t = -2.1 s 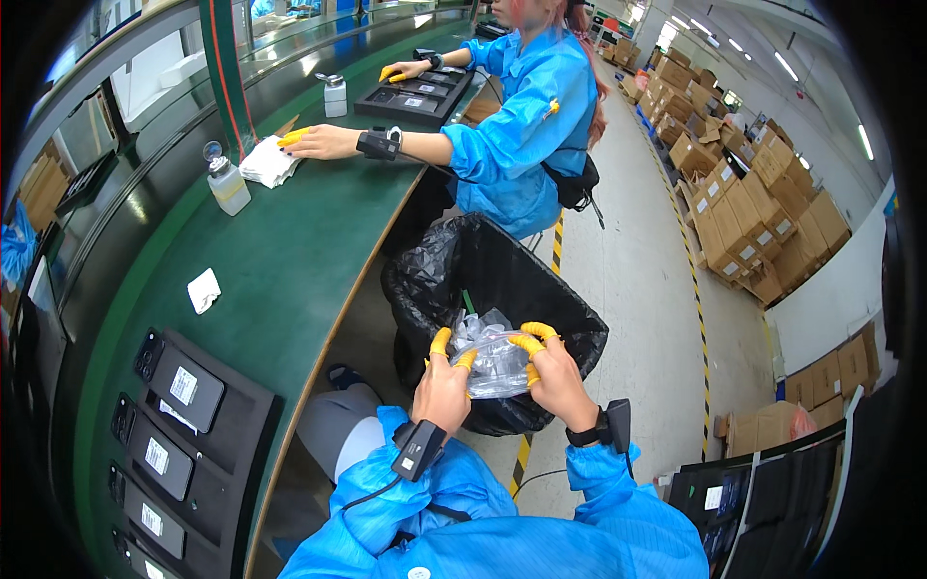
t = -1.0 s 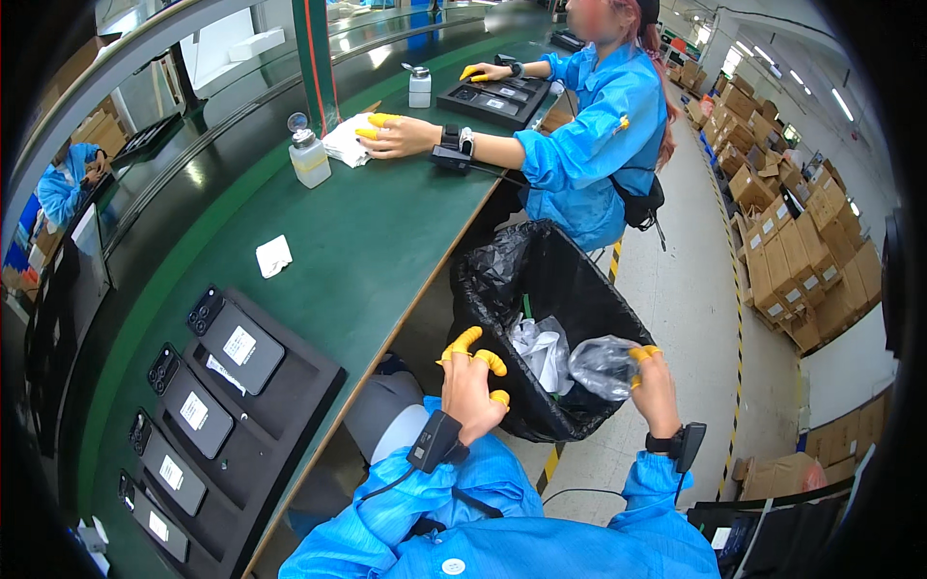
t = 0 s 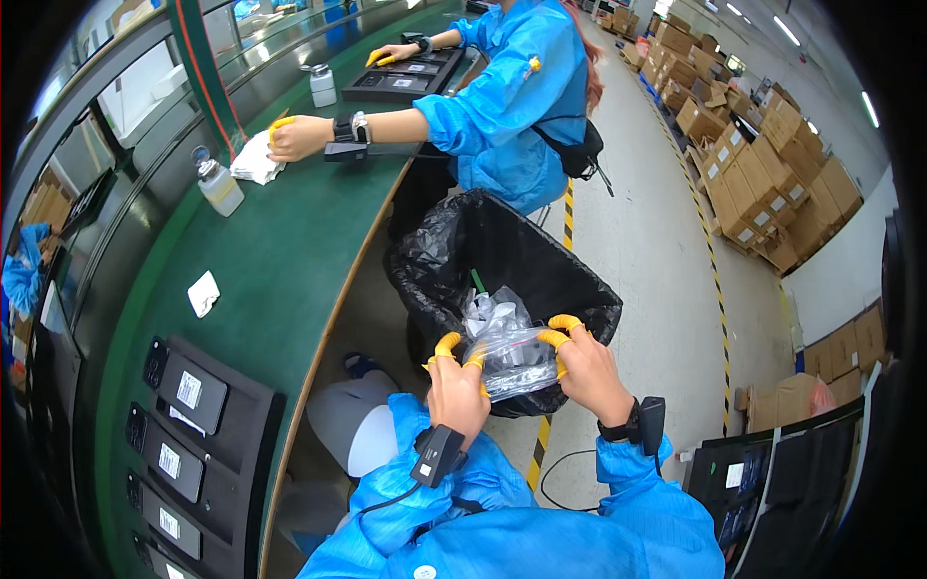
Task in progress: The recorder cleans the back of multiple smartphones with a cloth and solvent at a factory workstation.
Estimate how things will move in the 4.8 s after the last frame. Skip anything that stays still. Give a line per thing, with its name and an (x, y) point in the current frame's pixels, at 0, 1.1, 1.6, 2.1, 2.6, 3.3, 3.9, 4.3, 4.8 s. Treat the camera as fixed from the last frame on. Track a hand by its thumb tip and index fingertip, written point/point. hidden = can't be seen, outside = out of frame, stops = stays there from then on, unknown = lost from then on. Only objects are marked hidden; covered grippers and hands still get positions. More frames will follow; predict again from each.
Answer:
clear plastic bag: (513, 362) (559, 317) (559, 323) (520, 346) (526, 334) (493, 343) (520, 306) (517, 323) (493, 349)
left hand: (469, 383)/(475, 356) (528, 347)/(533, 315) (538, 336)/(539, 308) (490, 336)/(500, 322) (507, 331)/(522, 310) (485, 323)/(498, 332) (531, 319)/(533, 311) (511, 323)/(510, 322) (504, 358)/(524, 348)
right hand: (565, 362)/(547, 338) (605, 328)/(603, 309) (617, 355)/(604, 323) (539, 365)/(542, 348) (529, 335)/(534, 327) (517, 338)/(509, 329) (513, 335)/(510, 331) (529, 332)/(521, 296) (537, 344)/(546, 343)

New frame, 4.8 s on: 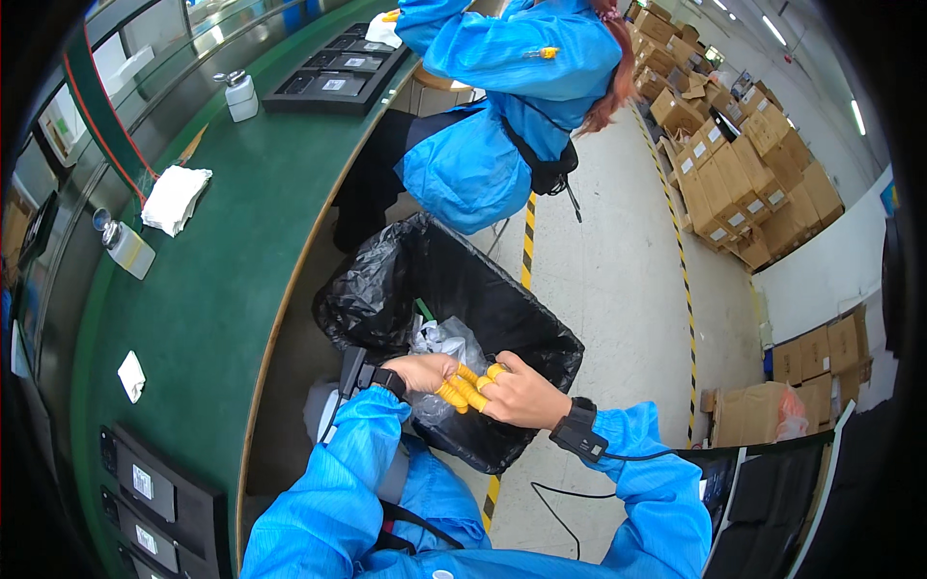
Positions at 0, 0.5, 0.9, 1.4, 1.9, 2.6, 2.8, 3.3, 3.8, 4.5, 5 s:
clear plastic bag: (439, 401) (490, 389) (478, 365) (494, 403) (479, 391) (454, 372) (453, 372) (455, 374) (465, 389) (465, 391) (464, 379)
left hand: (452, 407)/(474, 393) (467, 391)/(479, 376) (469, 362)/(476, 350) (476, 394)/(481, 387) (458, 375)/(453, 357) (449, 367)/(435, 359) (453, 370)/(439, 359) (450, 373)/(442, 360) (457, 388)/(451, 373) (453, 383)/(460, 372) (450, 369)/(449, 352)
right hand: (487, 400)/(496, 398) (486, 390)/(484, 394) (472, 407)/(453, 404) (473, 387)/(462, 377) (479, 381)/(473, 361) (453, 377)/(462, 366) (460, 376)/(470, 370) (461, 383)/(470, 363) (467, 374)/(466, 366) (475, 377)/(471, 368) (464, 383)/(465, 362)

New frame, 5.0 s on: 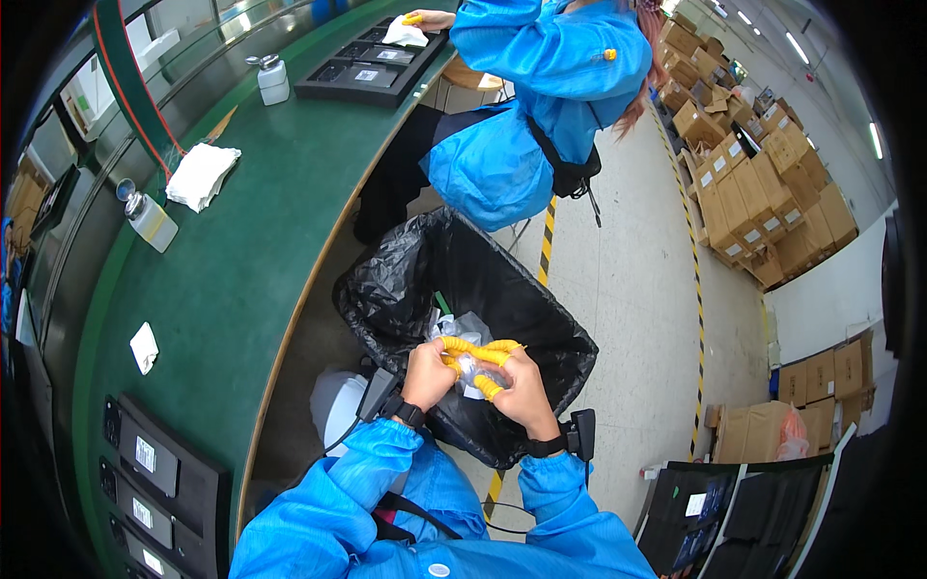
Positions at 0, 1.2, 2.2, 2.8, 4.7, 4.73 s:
clear plastic bag: (477, 373) (463, 360) (466, 363) (463, 365) stops
left hand: (463, 363)/(464, 346) (454, 366)/(452, 352) (457, 363)/(457, 355) (445, 357)/(441, 346) (436, 360)/(437, 356) (437, 359)/(437, 355)
right hand: (477, 378)/(480, 357) (465, 363)/(474, 349) (466, 370)/(470, 349) (466, 366)/(468, 347) (448, 369)/(445, 355) (448, 369)/(445, 353)

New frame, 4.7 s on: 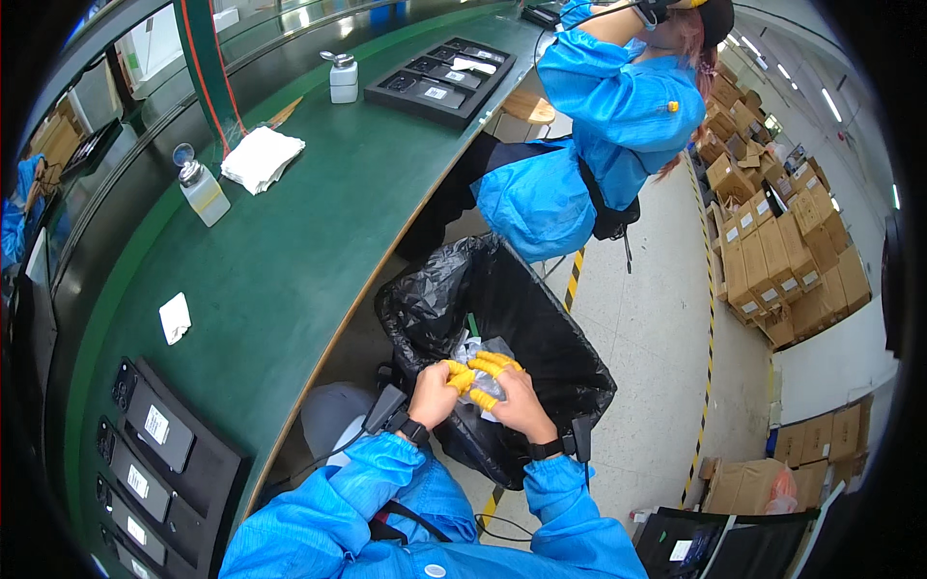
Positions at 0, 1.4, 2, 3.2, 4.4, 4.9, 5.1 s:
bin with black liner: (494, 355) (494, 355) (494, 355) (496, 352) (387, 335) (403, 367) (403, 367)
left hand: (463, 376)/(464, 373) (467, 378)/(462, 380) (458, 387)/(463, 386) (374, 511)/(375, 491) (348, 527)/(339, 496) unknown
right hand: (475, 387)/(474, 372) (476, 391)/(476, 377) (492, 391)/(489, 381) (572, 416)/(562, 411) (424, 314)/(426, 317) (616, 336)/(609, 322) (606, 377)/(600, 344)

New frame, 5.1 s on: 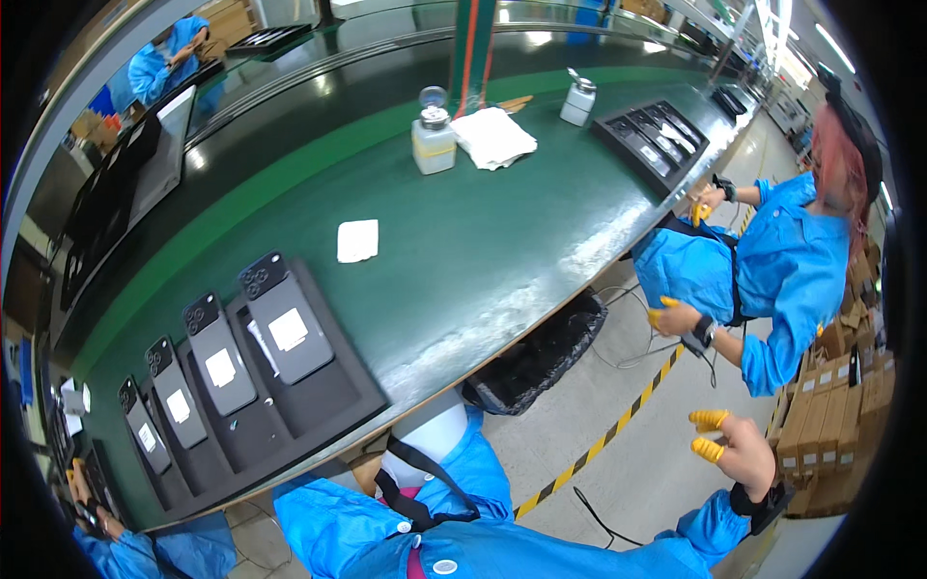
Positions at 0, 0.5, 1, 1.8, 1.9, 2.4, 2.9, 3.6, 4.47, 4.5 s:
white cleaning cloth: hidden hidden hidden hidden hidden hidden hidden (304, 264) (293, 251) (319, 237)
right hand: (692, 449)/(697, 421) (374, 330)/(384, 293) (411, 224)/(412, 217) (504, 141)/(506, 140) (511, 139)/(510, 137) (531, 121)/(534, 117) (604, 222)/(598, 271) (286, 231)/(300, 244) (314, 248)/(300, 245) (334, 230)/(321, 226)

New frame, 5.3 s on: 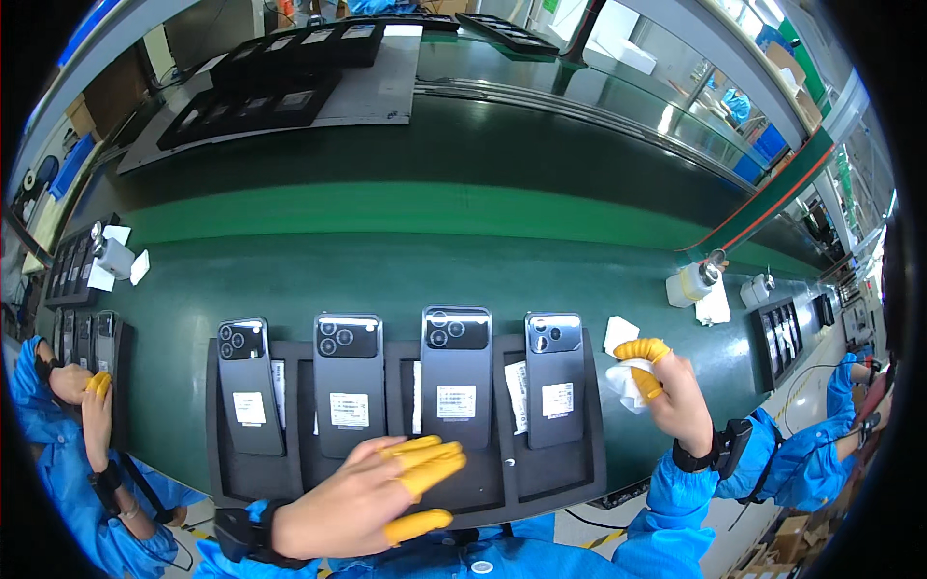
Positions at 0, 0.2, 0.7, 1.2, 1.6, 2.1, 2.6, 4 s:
white cleaning cloth: (627, 385) (633, 405) (630, 421) (627, 435) (608, 391) (483, 310) (468, 371) (505, 330)
left hand: (444, 524)/(460, 459) (384, 533)/(387, 479) (216, 455)/(188, 422) (221, 428)/(211, 404) (202, 416)/(168, 361) (462, 465)/(492, 425) (461, 472)/(485, 428) (467, 471)/(493, 427)
right hand: (644, 382)/(627, 360) (638, 394)/(613, 395) (611, 368)/(617, 356) (625, 430)/(621, 431) (612, 412)/(594, 379) (498, 312)/(482, 295) (488, 382)/(468, 369) (532, 340)/(520, 327)

